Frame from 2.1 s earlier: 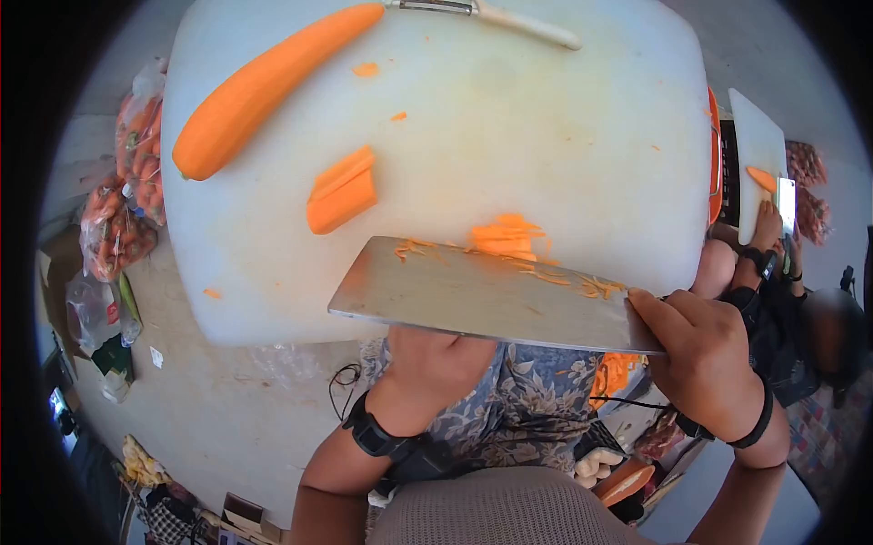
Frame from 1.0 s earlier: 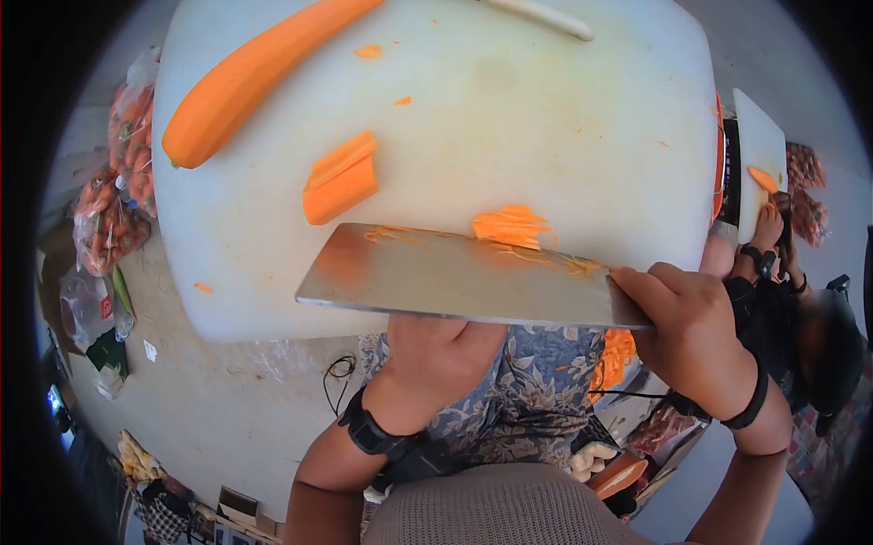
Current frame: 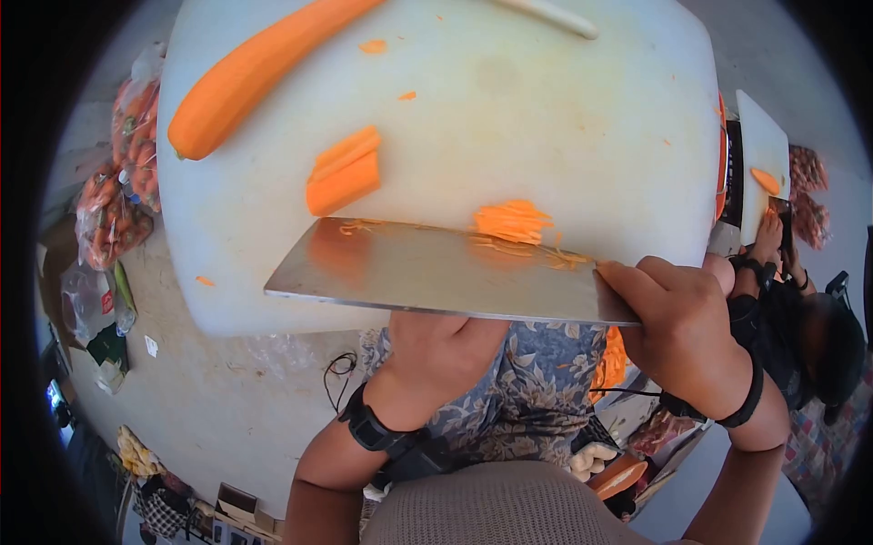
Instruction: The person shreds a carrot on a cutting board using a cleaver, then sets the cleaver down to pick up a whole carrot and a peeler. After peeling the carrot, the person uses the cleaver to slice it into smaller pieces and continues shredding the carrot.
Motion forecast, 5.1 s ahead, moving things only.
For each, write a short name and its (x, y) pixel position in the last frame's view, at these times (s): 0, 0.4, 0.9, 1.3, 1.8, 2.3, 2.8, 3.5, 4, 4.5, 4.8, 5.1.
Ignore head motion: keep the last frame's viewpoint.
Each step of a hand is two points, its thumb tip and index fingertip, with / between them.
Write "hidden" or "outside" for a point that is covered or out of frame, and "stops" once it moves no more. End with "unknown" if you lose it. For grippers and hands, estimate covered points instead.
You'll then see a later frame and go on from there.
steel cleaver: (453, 274) (482, 281) (445, 274) (500, 285) (454, 268) (501, 279) (454, 265) (488, 261) (482, 278) (459, 264) (443, 271) (486, 280)
right hand: (633, 308)/(610, 273) (663, 331)/(639, 291) (629, 308)/(605, 271) (655, 333)/(649, 303) (621, 310)/(619, 301) (649, 334)/(650, 329) (623, 320)/(605, 288) (643, 331)/(630, 302) (643, 342)/(632, 315) (629, 323)/(607, 291) (612, 323)/(611, 317) (635, 339)/(639, 334)

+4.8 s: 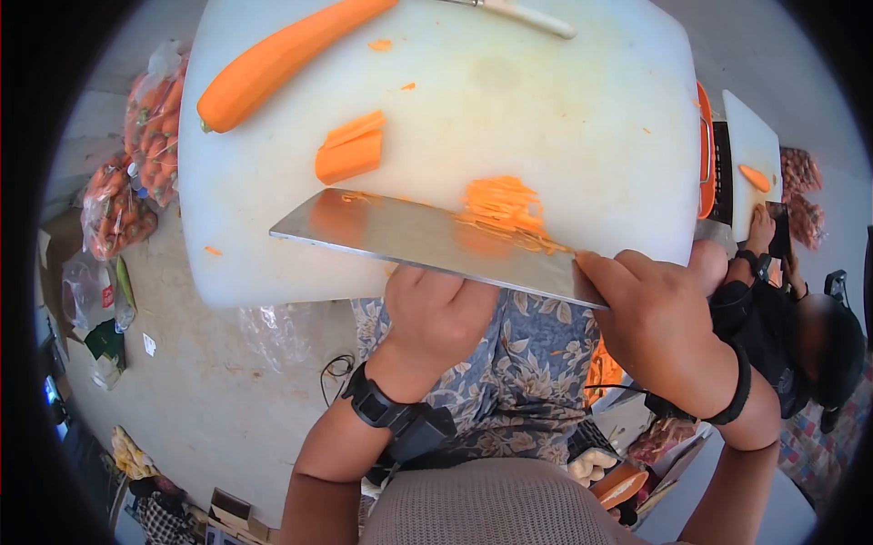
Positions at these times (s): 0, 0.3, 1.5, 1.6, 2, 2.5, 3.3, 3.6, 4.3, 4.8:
steel cleaver: (439, 245) (479, 255) (461, 245) (438, 240) (459, 261) (448, 248) (467, 256) (423, 245) (465, 255) (448, 259)
right hand: (600, 294)/(599, 286) (625, 310)/(628, 303) (619, 303)/(603, 277) (599, 293)/(582, 267) (622, 312)/(618, 305) (616, 304)/(593, 274) (623, 310)/(606, 283) (590, 295)/(572, 267) (612, 302)/(610, 294) (611, 313)/(596, 288)

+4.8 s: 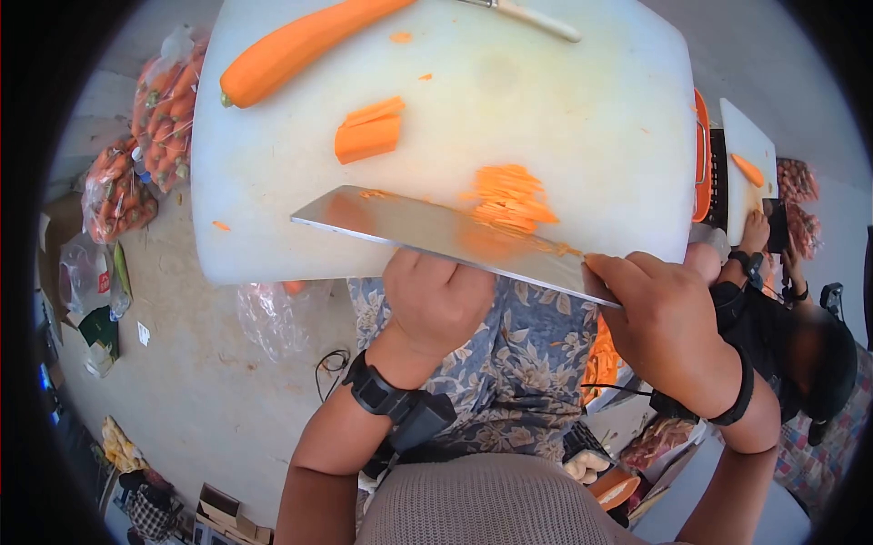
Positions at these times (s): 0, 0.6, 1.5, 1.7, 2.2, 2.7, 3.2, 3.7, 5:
steel cleaver: (456, 243) (445, 223) (482, 243) (446, 226) (463, 248) (476, 249) (466, 238) (504, 169) (584, 201)
pile of shredded carrot: (510, 199) (511, 197) (508, 198) (508, 201) (508, 202) (506, 202) (507, 205) (491, 212) hidden
left hand: (469, 252)/(489, 228) (481, 248)/(495, 230) (475, 252)/(491, 232) (482, 247)/(491, 230) (469, 260)/(486, 237) (468, 259)/(487, 238) (472, 253)/(486, 239) (463, 252)/(466, 236) (347, 165)/(317, 142)
right hand: (612, 299)/(598, 273) (591, 280)/(583, 261) (623, 308)/(616, 283) (589, 286)/(579, 264) (617, 316)/(612, 303) (617, 321)/(608, 284) (603, 295)/(596, 278) (578, 265)/(590, 251) (605, 277)/(608, 272)

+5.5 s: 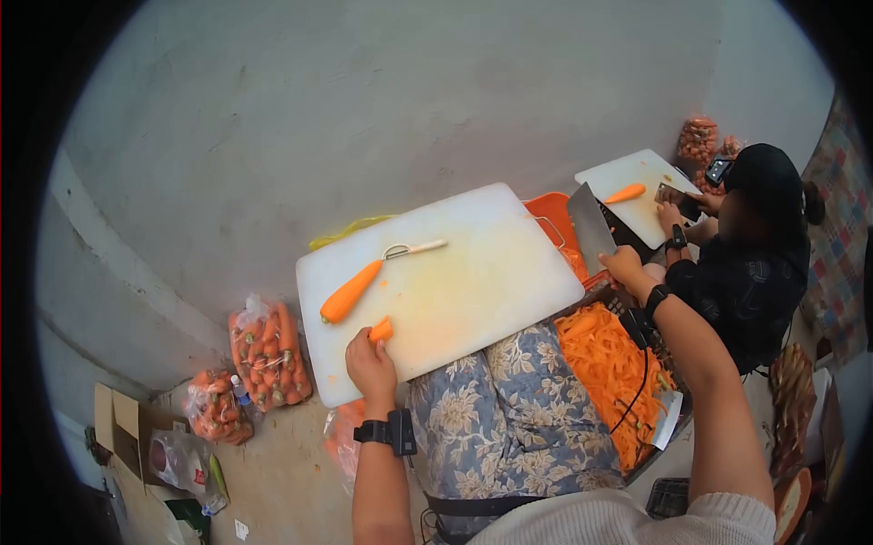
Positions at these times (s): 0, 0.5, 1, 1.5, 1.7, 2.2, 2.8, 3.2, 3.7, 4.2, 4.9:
steel cleaver: (591, 229) (509, 243) (497, 251) (499, 249) (499, 249) (500, 248) (498, 249) (485, 292) (445, 355) (470, 367) (481, 370)
short carrot chunk: (382, 331) (393, 337) (451, 333) (453, 333) (453, 333) (451, 332) (383, 322) stops
stack of carrot slices: (382, 322) (382, 322) (382, 322) (393, 325) (406, 329) (409, 341) (414, 357) (450, 343) (452, 344) (453, 345) (457, 350)
left hand: (379, 345)/(367, 331) (395, 348)/(379, 336) (454, 341)/(441, 327) (394, 335)/(383, 326) (405, 340)/(400, 332) (442, 347)/(434, 321) (405, 360)/(392, 346) (445, 354)/(443, 346) (453, 373)/(453, 358) (456, 376)/(454, 360) (467, 382)/(463, 367)
right hand: (597, 255)/(603, 263) (538, 276)/(551, 281) (532, 278)/(546, 277) (534, 276)/(549, 276) (534, 276)/(549, 275) (534, 276)/(551, 275) (534, 278)/(548, 275) (534, 298)/(545, 292) (522, 336)/(493, 321) (537, 336)/(506, 327) (543, 338)/(508, 325)

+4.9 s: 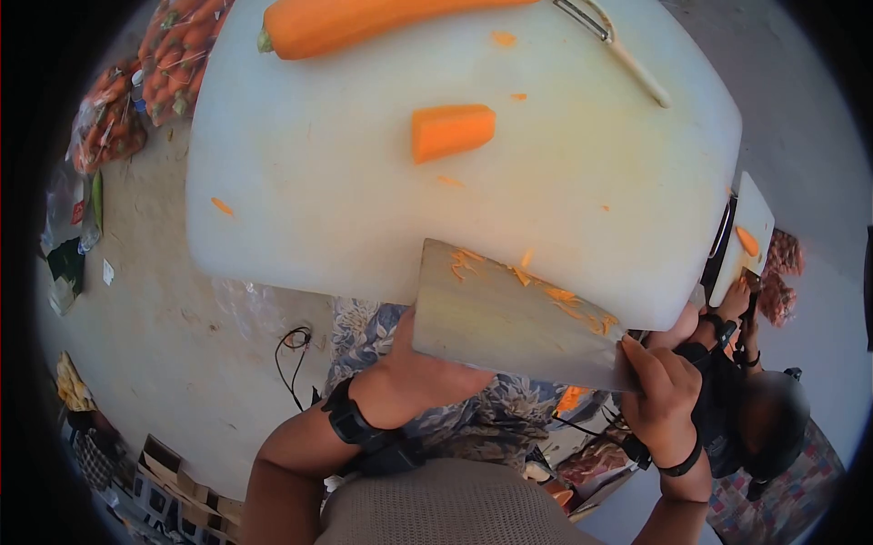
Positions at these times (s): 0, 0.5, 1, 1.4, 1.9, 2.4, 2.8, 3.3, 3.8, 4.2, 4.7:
steel cleaver: (522, 320) (521, 325) (453, 306) (496, 315) (458, 310) (447, 307) (466, 310) (472, 313) (456, 310) (442, 298) (470, 302)
stack of carrot slices: (524, 274) (529, 277) (482, 258) (492, 260) (494, 264) (492, 263) (503, 269) (508, 279) (499, 272) (496, 268) (503, 272)
left hand: (497, 342)/(511, 318) (497, 351)/(511, 324) (492, 330)/(511, 312) (488, 331)/(508, 311) (488, 330)/(507, 312) (488, 333)/(510, 315) (486, 333)/(503, 312) (487, 339)/(503, 312) (494, 331)/(515, 314) stops
right hand: (630, 389)/(626, 340) (634, 374)/(626, 336) (599, 356)/(600, 328) (621, 371)/(619, 334) (608, 365)/(606, 335) (600, 355)/(597, 325) (606, 357)/(607, 337) (619, 377)/(609, 343) (587, 366)/(606, 367) (582, 356)/(597, 358) (609, 378)/(602, 351)

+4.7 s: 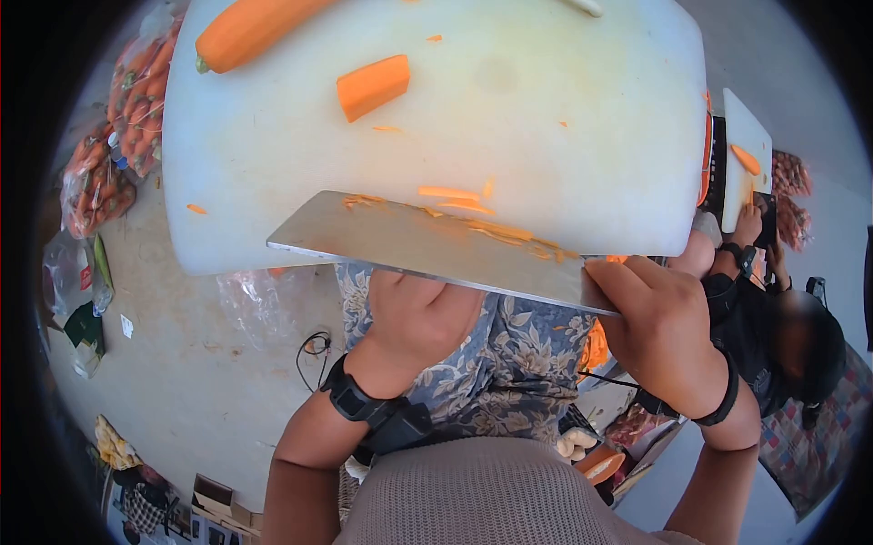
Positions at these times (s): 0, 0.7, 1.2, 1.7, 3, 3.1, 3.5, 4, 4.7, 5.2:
steel cleaver: (445, 252) (434, 252) (375, 235) (456, 246) (436, 261) (436, 256) (386, 232) (439, 249) (717, 169) (701, 154)
stack of carrot slices: (467, 211) (465, 211) (464, 210) (471, 206) (482, 220) (482, 221) (476, 208) (496, 204) hidden hidden
left hand: (472, 269)/(486, 246) (467, 269)/(478, 248) (467, 257)/(477, 238) (464, 258)/(478, 237) (457, 273)/(467, 248) (458, 272)/(468, 247) (452, 263)/(463, 245) (282, 259)/(275, 251) (282, 264)/(274, 256) (330, 210)/(292, 174)
right hand: (614, 308)/(596, 276) (600, 298)/(586, 278) (544, 277)/(546, 268) (595, 301)/(600, 299) (596, 316)/(596, 310) (595, 314)/(590, 300) (563, 287)/(568, 285) (548, 330)/(572, 317) (713, 234)/(708, 231) (717, 240)/(720, 242)

